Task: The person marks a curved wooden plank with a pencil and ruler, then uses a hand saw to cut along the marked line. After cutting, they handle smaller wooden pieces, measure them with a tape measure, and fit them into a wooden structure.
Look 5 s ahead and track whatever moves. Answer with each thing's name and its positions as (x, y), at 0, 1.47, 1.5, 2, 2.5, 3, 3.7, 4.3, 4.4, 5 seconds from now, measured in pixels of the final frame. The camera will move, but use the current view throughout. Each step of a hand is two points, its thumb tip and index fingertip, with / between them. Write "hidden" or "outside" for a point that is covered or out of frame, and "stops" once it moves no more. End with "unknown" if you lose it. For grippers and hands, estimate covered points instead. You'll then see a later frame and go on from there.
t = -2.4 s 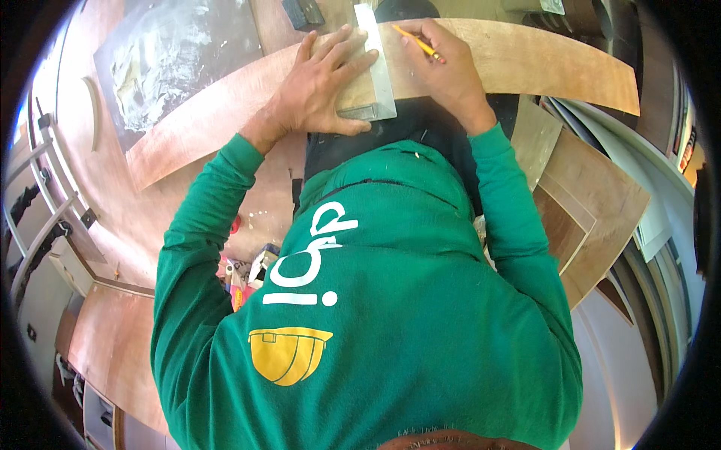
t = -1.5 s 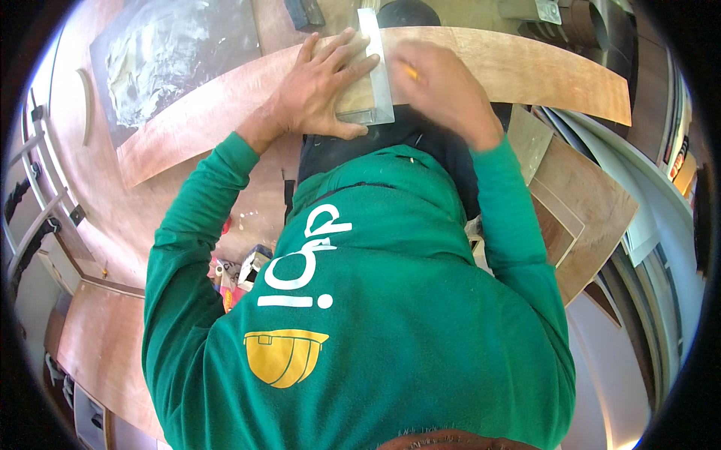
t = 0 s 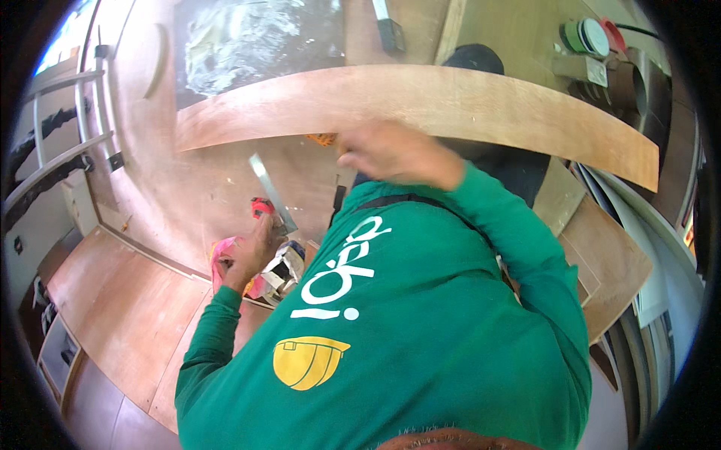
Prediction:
long plywood plank: (411, 99) (395, 86) (407, 78) hidden hidden hidden hidden outside outside outside
left hand: (283, 240)/(277, 228) (447, 54)/(387, 44) (475, 41)/(428, 19) unknown
right hand: (347, 162)/(355, 156) (502, 80)/(488, 55) (502, 76)/(488, 52) unknown

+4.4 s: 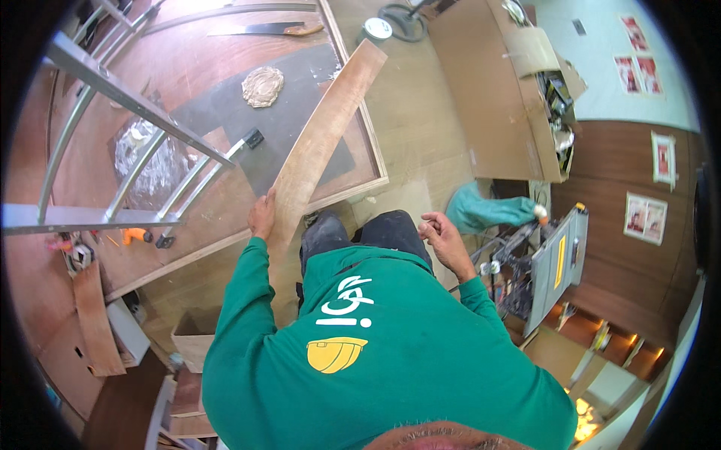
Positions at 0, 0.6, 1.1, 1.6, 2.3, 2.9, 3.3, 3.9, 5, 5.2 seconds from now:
long plywood plank: (300, 174) (327, 170) (328, 168) (317, 178) (305, 179) (297, 172) (297, 172) (297, 172) (305, 168) (309, 181)
hand saw with wooden handle: (270, 29) (270, 29) (299, 25) (316, 57) (375, 193) (400, 205) (394, 216) (373, 227) (377, 216) (370, 219)
left hand: (273, 191)/(269, 203) (299, 179)/(297, 197) (297, 171)/(295, 182) (292, 218)/(287, 242) (278, 251)/(285, 249) (332, 292)/(339, 292) (302, 278)/(304, 275) (300, 289)/(304, 286) (265, 229)/(256, 235) (277, 232)/(267, 237)
right hand: (422, 225)/(422, 218) (348, 65)/(344, 52) (308, 33)/(307, 26) (350, 80)/(354, 78) (428, 210)/(430, 206) (427, 209)/(431, 216) (418, 211)/(422, 219) (401, 216)/(403, 222) (413, 229)/(419, 234) (415, 230)/(419, 231)

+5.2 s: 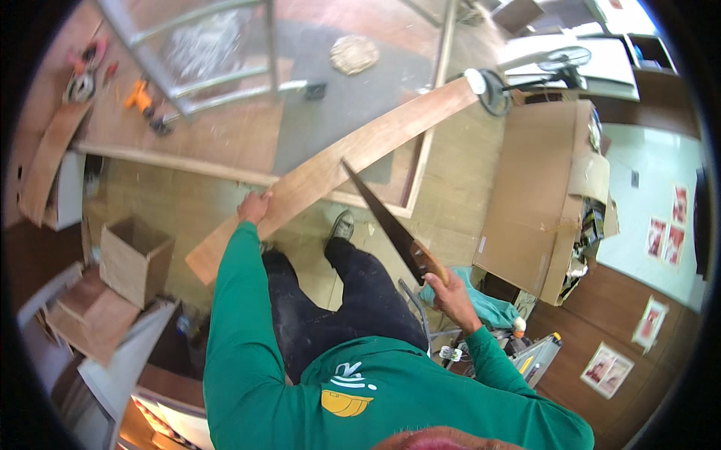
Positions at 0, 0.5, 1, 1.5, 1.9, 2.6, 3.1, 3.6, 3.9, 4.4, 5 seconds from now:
long plywood plank: (327, 171) (294, 203) (273, 210) (289, 206) (292, 197) (288, 220) (291, 219) (290, 223) (290, 224) (290, 223) (283, 228)
hand saw with wooden handle: (400, 234) (352, 243) (298, 247) (264, 267) (222, 265) (244, 231) (257, 254) (250, 249) (239, 231) (239, 230) (228, 207)
left hand: (270, 194)/(256, 194) (226, 238)/(223, 243) (199, 252)/(199, 258) (217, 262)/(216, 267) (217, 262)/(215, 270) (246, 208)/(249, 213) (248, 208)/(249, 216) (249, 208)/(250, 214) (247, 207)/(251, 214) (248, 207)/(249, 212) (227, 251)/(224, 252)
right hand: (429, 275)/(430, 278) (396, 290)/(403, 285) (337, 293)/(356, 297) (295, 315)/(322, 313) (253, 312)/(281, 311) (270, 257)/(286, 246) (289, 298)/(290, 272) (281, 287)/(281, 265) (266, 261)/(269, 244) (257, 256)/(261, 241) (238, 219)/(256, 215)

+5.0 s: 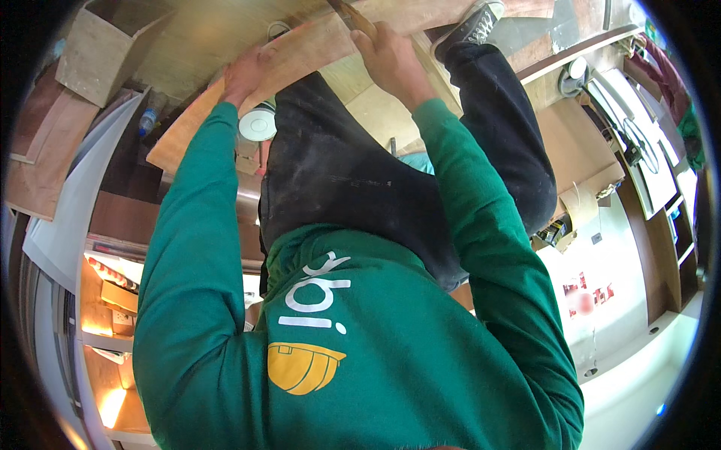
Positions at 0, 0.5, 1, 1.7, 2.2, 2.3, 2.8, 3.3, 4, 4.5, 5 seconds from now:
hand saw with wooden handle: (346, 11) (379, 65) (400, 117) (402, 117) (379, 78) (403, 117) (370, 63) (336, 10) (347, 31) (332, 8) (348, 27)
right hand: (359, 37)/(376, 42) (403, 110)/(414, 100) (428, 188)/(437, 167) (427, 187)/(436, 168) (407, 134)/(418, 122) (434, 195)/(444, 176) (394, 109)/(408, 107) (354, 37)/(369, 39) (364, 66)/(379, 67) (350, 36)/(368, 39) (367, 63)/(383, 66)

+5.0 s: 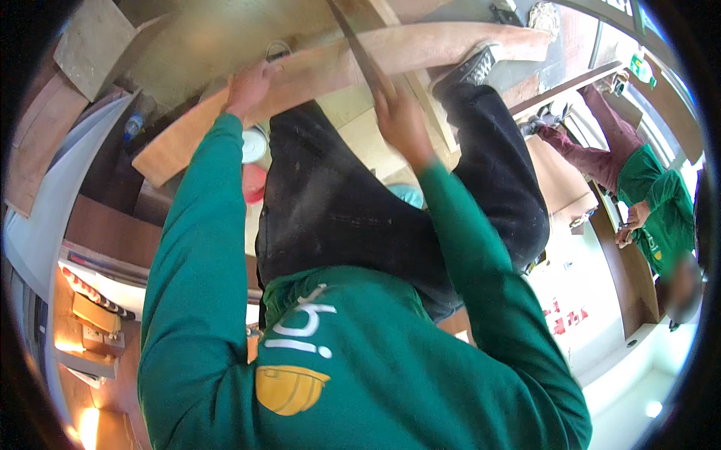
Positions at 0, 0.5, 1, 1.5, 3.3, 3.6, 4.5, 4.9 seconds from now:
hand saw with wooden handle: (363, 58) (399, 131) (413, 154) (373, 87) (381, 105) (366, 77) (391, 116) (352, 40)
right hand: (377, 98)/(389, 102) (425, 195)/(432, 183) (443, 227)/(447, 214) (393, 133)/(404, 132) (399, 147)/(406, 139) (384, 122)/(392, 113) (411, 163)/(422, 162) (362, 69)/(376, 74)

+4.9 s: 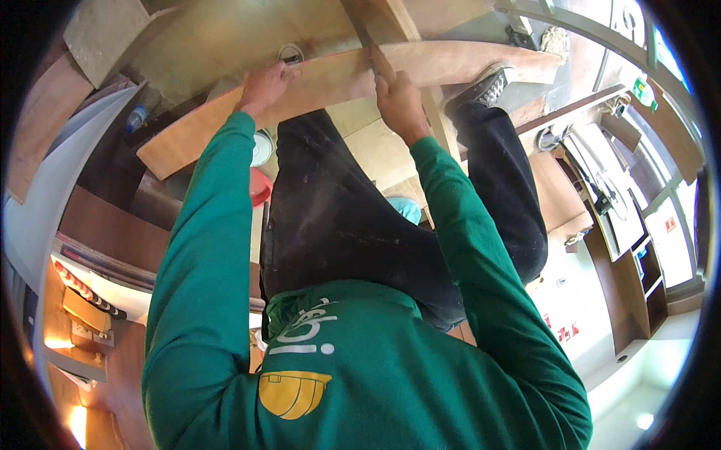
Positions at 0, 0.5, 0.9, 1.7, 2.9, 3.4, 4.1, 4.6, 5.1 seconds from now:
hand saw with wooden handle: (374, 51) (383, 85) (430, 178) (382, 78) (382, 77) (416, 143) (383, 75) (411, 136) (422, 161)
right hand: (382, 81)/(395, 87) (402, 139)/(412, 138) (445, 237)/(453, 229) (402, 126)/(413, 128) (399, 120)/(410, 122) (430, 178)/(438, 175) (393, 114)/(404, 116) (428, 177)/(437, 172) (441, 223)/(447, 216)

